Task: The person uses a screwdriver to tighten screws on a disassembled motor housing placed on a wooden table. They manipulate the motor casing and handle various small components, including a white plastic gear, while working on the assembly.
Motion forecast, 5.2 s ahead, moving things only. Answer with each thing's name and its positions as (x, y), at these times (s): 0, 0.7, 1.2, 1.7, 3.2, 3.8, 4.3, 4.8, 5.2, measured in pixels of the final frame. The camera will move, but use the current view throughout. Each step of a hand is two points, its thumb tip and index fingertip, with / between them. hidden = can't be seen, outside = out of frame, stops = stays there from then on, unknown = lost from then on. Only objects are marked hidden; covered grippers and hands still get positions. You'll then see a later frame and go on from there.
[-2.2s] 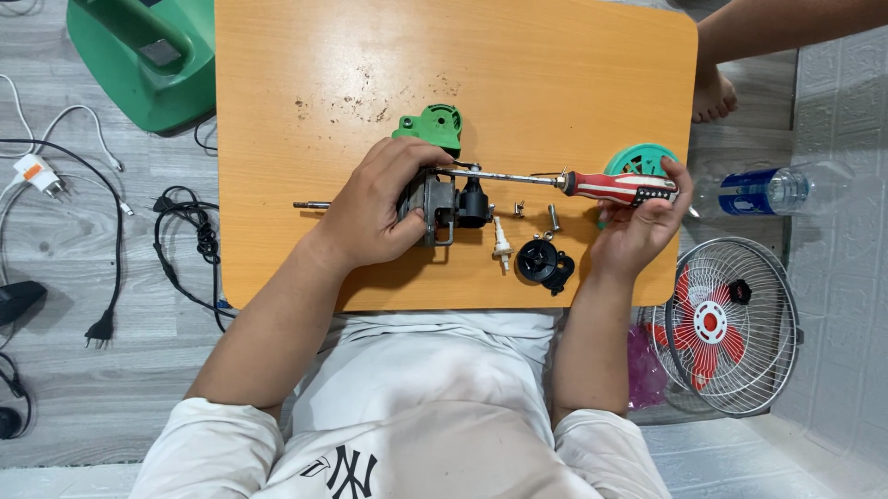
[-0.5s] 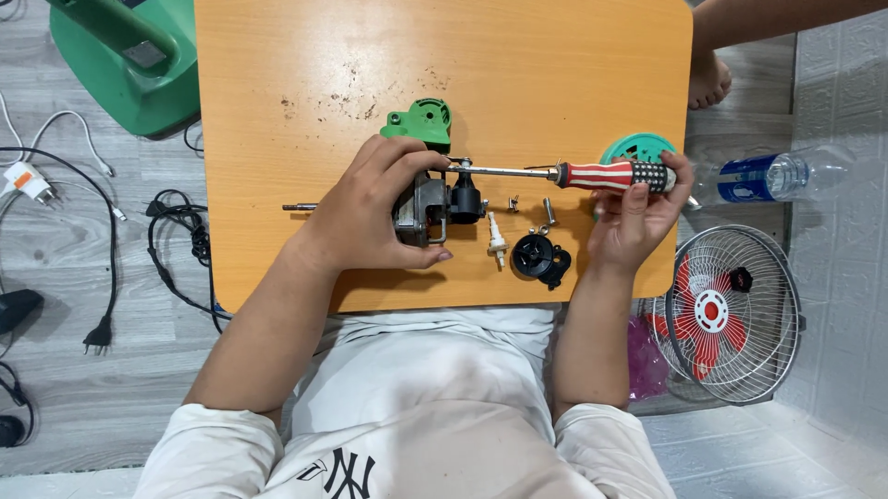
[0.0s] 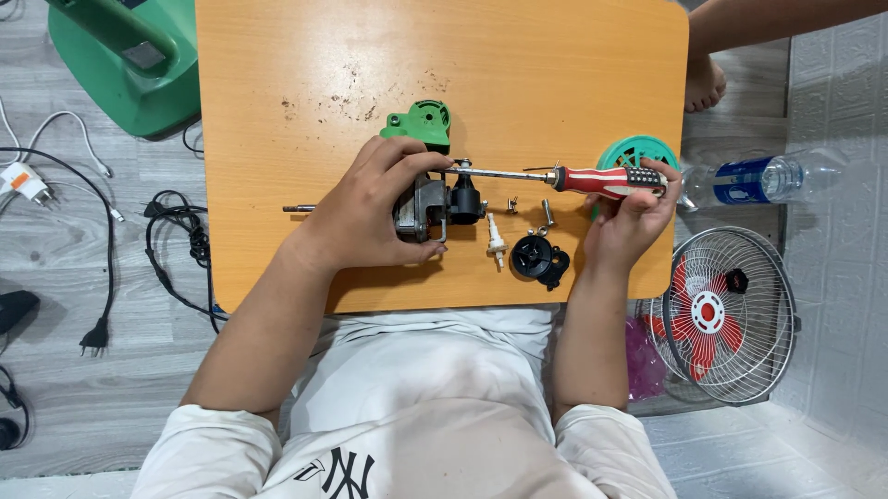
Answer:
grey fan motor with green bracket: (420, 204) (420, 204) (422, 204) (422, 218) (303, 229) (305, 219) (331, 199) (358, 180) (377, 186)
screwdriver with red and white handle: (559, 177) (559, 178) (550, 180) (584, 198) (693, 195) (689, 195) (680, 196) (655, 216) (629, 226)
left hand: (434, 245)/(449, 161) (434, 244)/(451, 162) (425, 251)/(436, 152) (419, 247)/(438, 162) (249, 305)/(304, 159) (275, 290)/(305, 145) (380, 250)/(313, 141) (404, 205)/(365, 143) (403, 211)/(402, 154)
right hand: (652, 199)/(649, 164) (646, 179)/(650, 167) (641, 179)/(637, 175) (677, 187)/(674, 184) (705, 190)/(692, 172) (705, 192)/(689, 172) (704, 191)/(685, 174) (705, 189)/(685, 169) (705, 189)/(687, 166)

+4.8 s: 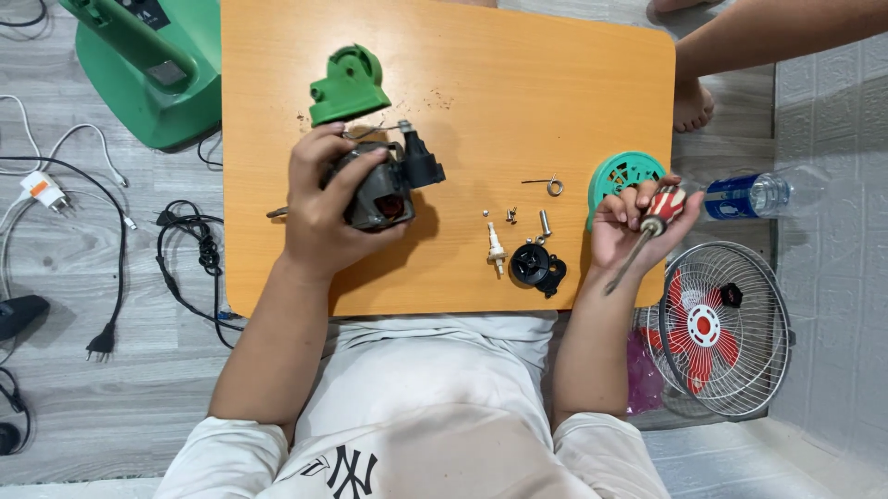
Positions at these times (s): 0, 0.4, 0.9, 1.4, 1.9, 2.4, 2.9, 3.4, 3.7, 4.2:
grey fan motor with green bracket: (372, 184) (388, 192) (392, 189) (392, 183) (394, 183) (396, 187) (392, 196) (391, 193) (390, 193) (393, 201)
screwdriver with red and white handle: (652, 227) (628, 237) (621, 237) (623, 238) (621, 237) (611, 245) (688, 303) (661, 278) (659, 282) (597, 252)
left hand: (414, 210)/(381, 149) (412, 218)/(414, 161) (414, 220)/(413, 154) (415, 216)/(403, 140) (419, 219)/(402, 141) (420, 221)/(407, 151) (417, 228)/(404, 160) (418, 226)/(403, 160) (418, 227)/(402, 159) (420, 233)/(409, 165)
right hand: (700, 201)/(680, 182) (700, 202)/(682, 179) (698, 204)/(682, 181) (696, 205)/(680, 183) (695, 202)/(677, 183) (730, 242)/(727, 212) (844, 361)/(866, 311) (788, 330)/(815, 301) (786, 348)/(819, 314) (697, 317)/(741, 288)

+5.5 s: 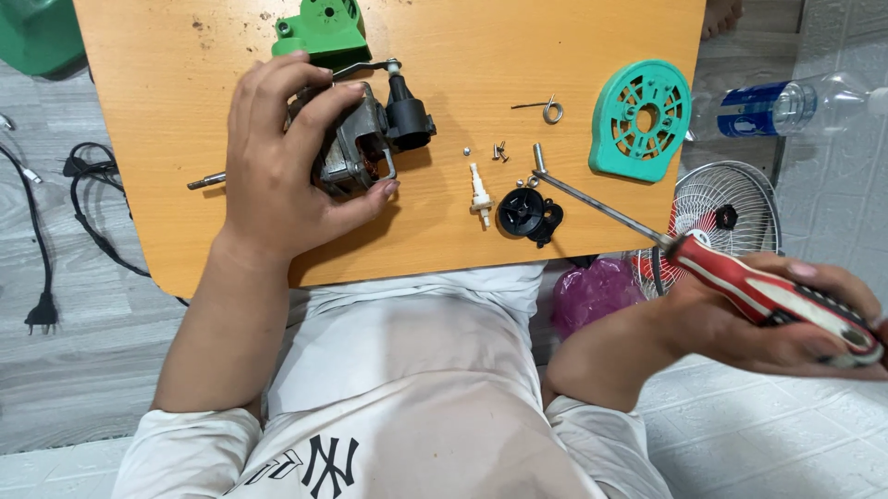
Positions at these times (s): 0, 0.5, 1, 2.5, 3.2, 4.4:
grey fan motor with green bracket: (348, 140) (338, 136) (338, 136) (338, 136) (338, 136) (302, 231)
screwdriver with red and white handle: (677, 248) (716, 246) (645, 197) (590, 146) stops
white plastic gear shaft: (479, 195) (479, 195) (471, 208) (486, 279) (491, 288) (508, 284)
left hand: (395, 168)/(360, 91) (464, 226)/(480, 187) (458, 223)/(471, 205) (466, 276)/(478, 289) (417, 204)/(422, 157) (300, 269)/(240, 224)
right hand: (797, 299)/(878, 353) (854, 349)/(880, 312) (668, 283)/(722, 277) (506, 280)/(499, 254) (499, 297)/(500, 286) (534, 297)/(513, 275)

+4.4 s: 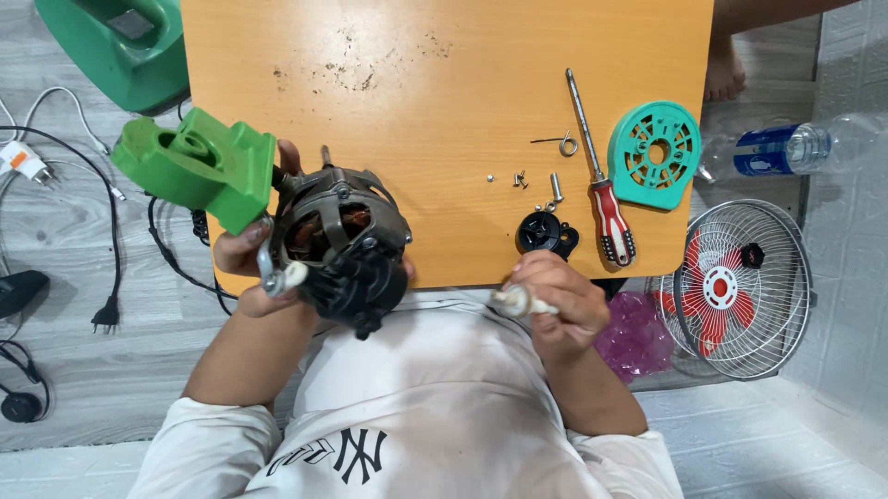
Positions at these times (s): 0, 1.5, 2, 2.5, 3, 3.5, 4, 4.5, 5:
grey fan motor with green bracket: (340, 243) (382, 236) (392, 238) (395, 239) (389, 229) (378, 212) (368, 169) (387, 176) (386, 176)
white plastic gear shaft: (519, 301) (437, 250) (447, 249) (440, 260) (445, 254) (486, 262) (548, 251) (544, 233) (612, 226)
left hand: (335, 275)/(293, 230) (439, 281)/(312, 210) (446, 269)/(330, 237) (444, 271)/(335, 240) (443, 270)/(321, 228) (435, 257)/(308, 194) (401, 199)/(300, 124) (423, 190)/(366, 118) (422, 191)/(369, 124)
right hand: (543, 315)/(524, 296) (447, 273)/(457, 265) (454, 270)/(461, 265) (441, 275)/(475, 292) (465, 290)/(481, 309) (512, 298)/(487, 294) (547, 270)/(503, 290) (557, 258)/(517, 269) (614, 251)/(578, 268)

